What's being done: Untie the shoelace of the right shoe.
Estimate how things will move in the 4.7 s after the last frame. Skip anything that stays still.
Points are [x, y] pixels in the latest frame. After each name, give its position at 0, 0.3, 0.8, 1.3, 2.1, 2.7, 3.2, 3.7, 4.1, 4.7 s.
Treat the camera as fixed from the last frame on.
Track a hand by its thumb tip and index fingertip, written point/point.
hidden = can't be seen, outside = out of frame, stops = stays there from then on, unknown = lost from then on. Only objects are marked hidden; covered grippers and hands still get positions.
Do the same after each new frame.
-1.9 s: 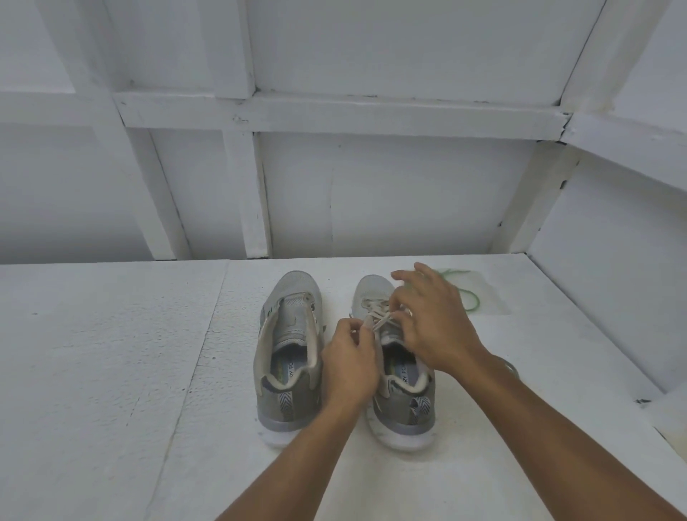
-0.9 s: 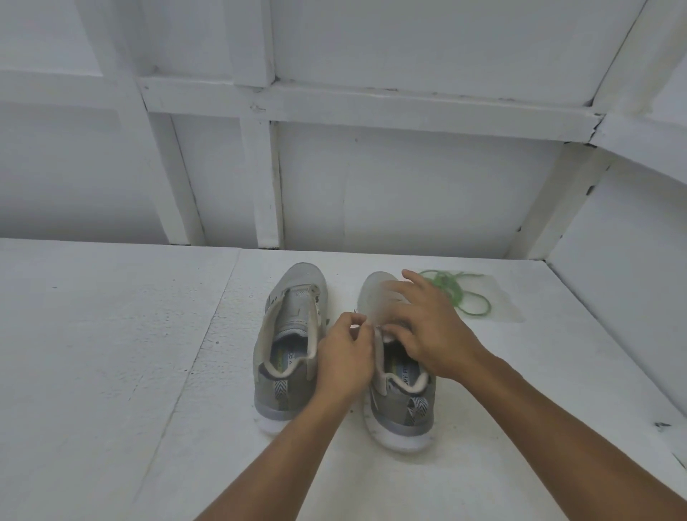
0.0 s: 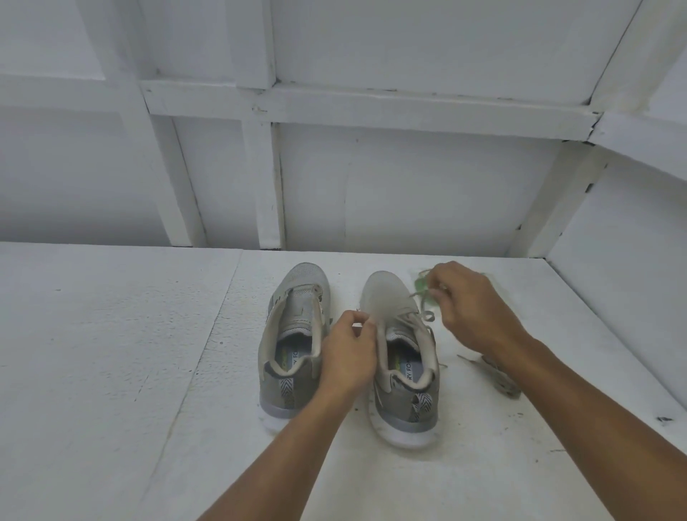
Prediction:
beige shoelace: [412, 312] [419, 318] [421, 321] [412, 311] [384, 307] [387, 307] [389, 305] [379, 305] [393, 305] [404, 306]
left hand: [371, 312]/[374, 317] [380, 308]/[375, 306] [417, 318]/[408, 313] [409, 303]/[407, 275] [345, 296]/[345, 285] [382, 308]/[377, 293] [371, 309]/[382, 310] stops
right hand: [436, 289]/[436, 294] [447, 301]/[447, 300] [425, 328]/[431, 343] [431, 327]/[424, 342] [431, 327]/[425, 343] [402, 315]/[402, 311] [401, 302]/[402, 303] [384, 312]/[385, 312] [413, 304]/[402, 286] [427, 290]/[427, 292]

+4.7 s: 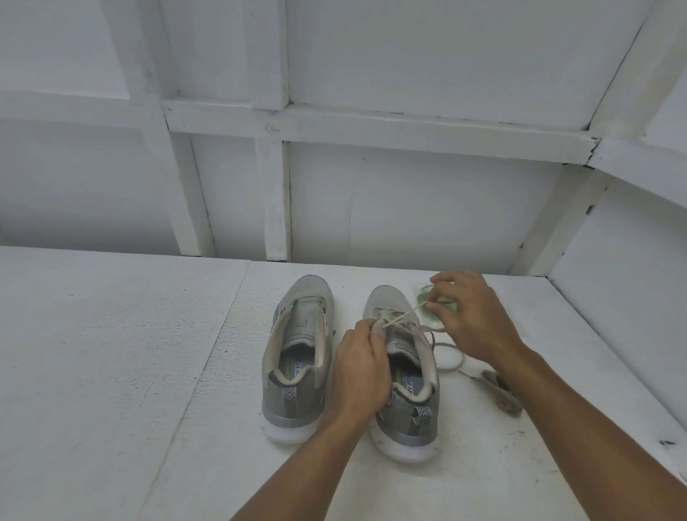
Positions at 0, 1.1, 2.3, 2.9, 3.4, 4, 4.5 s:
beige shoelace: [406, 320] [409, 323] [406, 324] [389, 314] [387, 315] [389, 319] [402, 320]
left hand: [375, 321]/[382, 325] [406, 322]/[400, 322] [398, 297]/[398, 273] [356, 266]/[366, 268] [341, 258]/[346, 262] [361, 297]/[358, 298] [394, 317]/[389, 312]
right hand: [428, 305]/[429, 307] [418, 333]/[426, 348] [428, 330]/[430, 363] [429, 331]/[434, 363] [430, 331]/[434, 364] [429, 330]/[434, 363] [408, 326]/[407, 315]

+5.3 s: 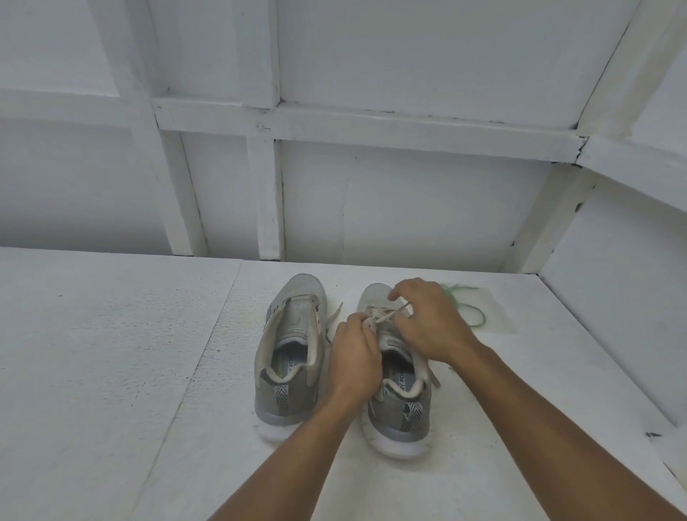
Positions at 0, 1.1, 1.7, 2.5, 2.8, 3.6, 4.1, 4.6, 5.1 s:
beige shoelace: [386, 316] [395, 314] [394, 317] [408, 324] [407, 323] [392, 317] [400, 320] [408, 323] [385, 312]
left hand: [364, 319]/[370, 317] [361, 320]/[366, 313] [361, 321]/[367, 314] [360, 323]/[366, 315] [368, 317]/[372, 307] [361, 291]/[350, 290] [379, 295]/[373, 297] [411, 322]/[406, 319] [351, 268]/[350, 270]
right hand: [397, 311]/[389, 297] [423, 296]/[419, 286] [419, 294]/[416, 285] [443, 276]/[440, 282] [436, 302]/[444, 292] [424, 323]/[428, 353] stops

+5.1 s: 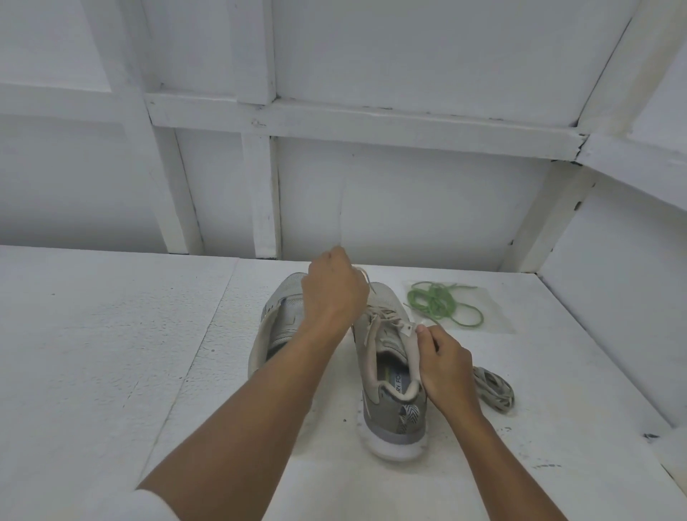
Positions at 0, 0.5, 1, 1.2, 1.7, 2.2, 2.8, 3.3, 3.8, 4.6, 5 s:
beige shoelace: [381, 312] [383, 316] [388, 317] [384, 314] [397, 316] [383, 316] [371, 314] [375, 312] [368, 313] [381, 315] [412, 320]
left hand: [347, 267]/[346, 269] [352, 331]/[351, 322] [374, 315]/[375, 311] [368, 314]/[374, 314] [358, 317]/[371, 317] [359, 317]/[369, 319] [356, 318]/[369, 318] [357, 317]/[368, 317] [357, 317]/[366, 315] stops
right hand: [422, 326]/[424, 355] [422, 326]/[424, 356] [399, 316]/[400, 312] [382, 313]/[377, 312] [421, 291]/[420, 290] [400, 297]/[398, 301] [380, 310]/[376, 311] [373, 309]/[371, 300] [372, 316]/[374, 315] [391, 301]/[388, 304] [439, 294]/[434, 292]

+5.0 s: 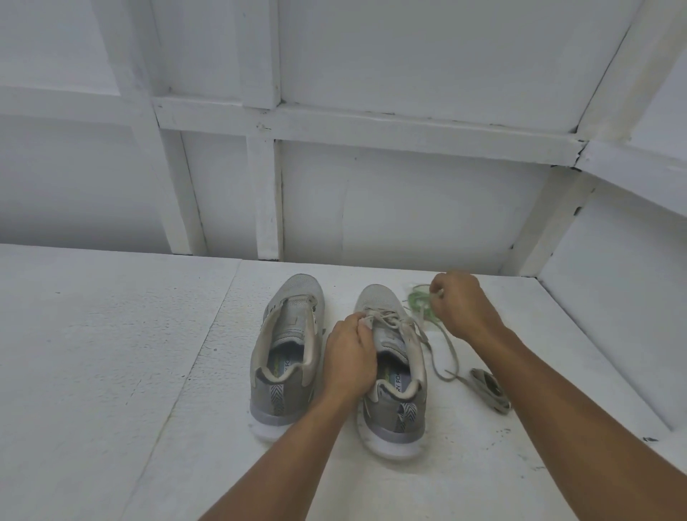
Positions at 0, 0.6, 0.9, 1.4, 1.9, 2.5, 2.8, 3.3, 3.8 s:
beige shoelace: [412, 321] [408, 316] [393, 316] [409, 315] [378, 309] [374, 301] [367, 329] [368, 332] [376, 315]
left hand: [360, 318]/[368, 313] [399, 322]/[391, 322] [375, 300]/[371, 299] [398, 316]/[388, 312] [367, 261]/[360, 241] [342, 248]/[349, 246] [397, 318]/[393, 319] [394, 305]/[386, 305] [354, 292]/[344, 288]
right hand: [439, 296]/[435, 294] [413, 323]/[424, 352] [421, 327]/[429, 353] stops

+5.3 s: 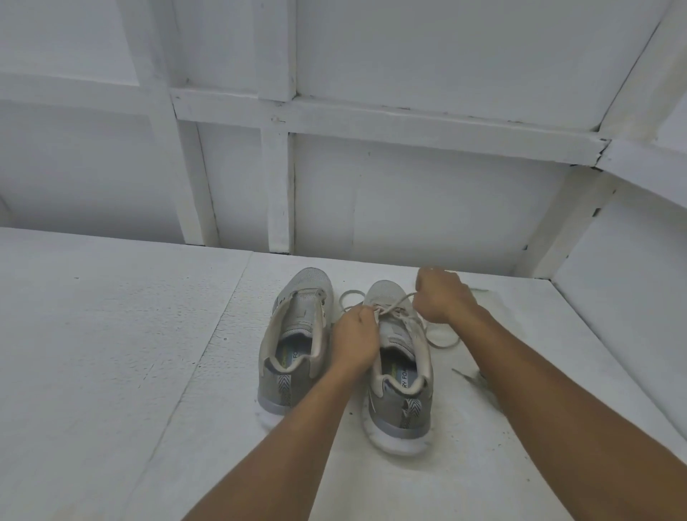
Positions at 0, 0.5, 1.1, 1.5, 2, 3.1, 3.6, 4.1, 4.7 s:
beige shoelace: [399, 307] [403, 305] [405, 301] [379, 310] [386, 309] [408, 311] [420, 319] [412, 308] [393, 309]
left hand: [361, 308]/[375, 316] [359, 307]/[373, 316] [357, 309]/[372, 316] [358, 308]/[373, 313] [360, 307]/[373, 314] [360, 312]/[375, 333] [364, 308]/[370, 323] [395, 307]/[391, 309] [381, 283]/[373, 286]
right hand: [419, 296]/[419, 289] [434, 281]/[435, 277] [444, 269]/[439, 266] [391, 306]/[388, 304] [394, 305]/[392, 298] [420, 293]/[419, 297] [434, 299]/[440, 303] [428, 324]/[436, 343] [433, 330]/[433, 350]

